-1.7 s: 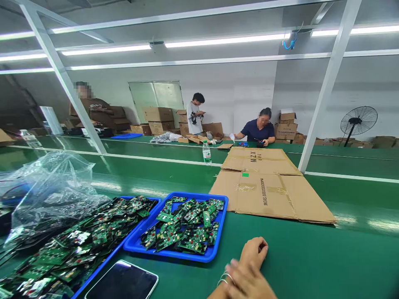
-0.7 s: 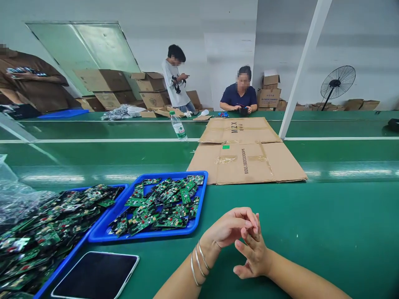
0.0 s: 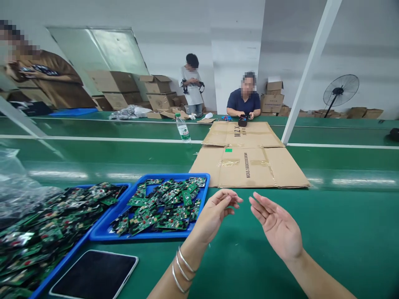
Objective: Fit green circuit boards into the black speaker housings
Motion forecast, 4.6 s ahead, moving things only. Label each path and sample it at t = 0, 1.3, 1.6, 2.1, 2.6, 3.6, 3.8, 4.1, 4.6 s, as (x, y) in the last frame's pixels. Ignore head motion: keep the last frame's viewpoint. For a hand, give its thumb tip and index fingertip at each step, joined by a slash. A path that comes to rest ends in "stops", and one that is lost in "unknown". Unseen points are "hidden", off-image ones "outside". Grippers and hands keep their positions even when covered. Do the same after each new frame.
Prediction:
black speaker housing: (243, 120) hidden (242, 143) (232, 167) (250, 203) (269, 238) stops
green circuit board: hidden hidden hidden hidden hidden (230, 200) (242, 204) (240, 207) (236, 210)
left hand: (232, 196)/(234, 197) outside (34, 210)/(30, 226) (28, 213)/(43, 235) (155, 182)/(152, 176) (228, 209)/(226, 201) (242, 217)/(240, 216) (245, 216)/(235, 203) (233, 212)/(238, 198)

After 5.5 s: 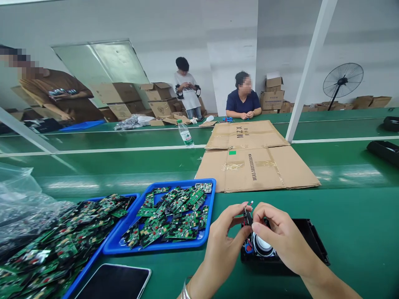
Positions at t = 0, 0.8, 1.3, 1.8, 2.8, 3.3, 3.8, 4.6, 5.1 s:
green circuit board: (246, 224) (249, 224) (251, 240) (227, 219) (221, 206) (236, 209) (240, 209) (241, 215) (243, 222)
left hand: (250, 225)/(249, 207) (259, 233)/(253, 212) (257, 244)/(258, 223) (228, 219)/(236, 205) (225, 197)/(232, 200) (239, 206)/(246, 203) (242, 212)/(251, 203) (238, 207)/(251, 201) (235, 215)/(250, 203)
right hand: (252, 224)/(259, 233) (254, 222)/(258, 231) (258, 219)/(259, 229) (256, 207)/(263, 220) (239, 212)/(238, 215) (243, 212)/(240, 218) (244, 213)/(244, 222) (241, 210)/(238, 214) (241, 216)/(237, 219)

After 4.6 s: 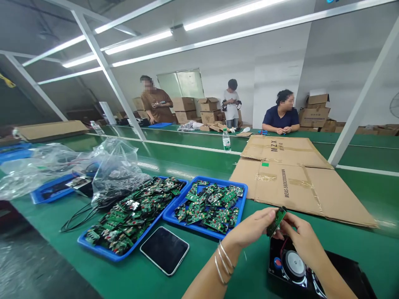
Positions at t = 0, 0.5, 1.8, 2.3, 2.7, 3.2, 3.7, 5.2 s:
green circuit board: (276, 221) (280, 227) (292, 232) (288, 231) (293, 235) (295, 240) (295, 240) (291, 234)
left hand: (277, 211)/(287, 211) (275, 216)/(287, 211) (302, 244)/(299, 235) (297, 239)/(295, 232) (302, 246)/(300, 238) (299, 245)/(305, 243) (299, 245)/(306, 243) (298, 242)/(297, 228)
right hand: (277, 216)/(272, 220) (279, 220)/(272, 223) (313, 251)/(313, 255) (303, 246)/(300, 256) (302, 249)/(302, 260) (303, 250)/(302, 260) (302, 252)/(306, 257) (306, 254)/(305, 260)

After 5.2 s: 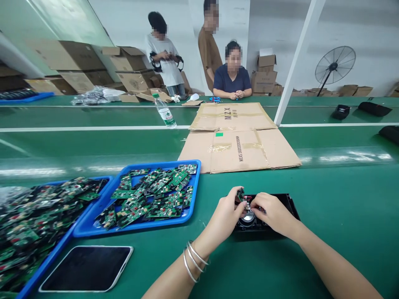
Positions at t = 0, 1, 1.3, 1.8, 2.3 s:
green circuit board: (240, 197) (246, 199) (246, 199) (241, 198) (250, 206)
left hand: (246, 202)/(246, 189) (245, 202)/(252, 197) (245, 202)/(252, 198) (244, 203)/(247, 197) (243, 192)/(239, 211)
right hand: (253, 208)/(252, 212) (251, 206)/(247, 200) (251, 205)/(247, 201) (276, 199)/(269, 191) (266, 238)/(254, 193)

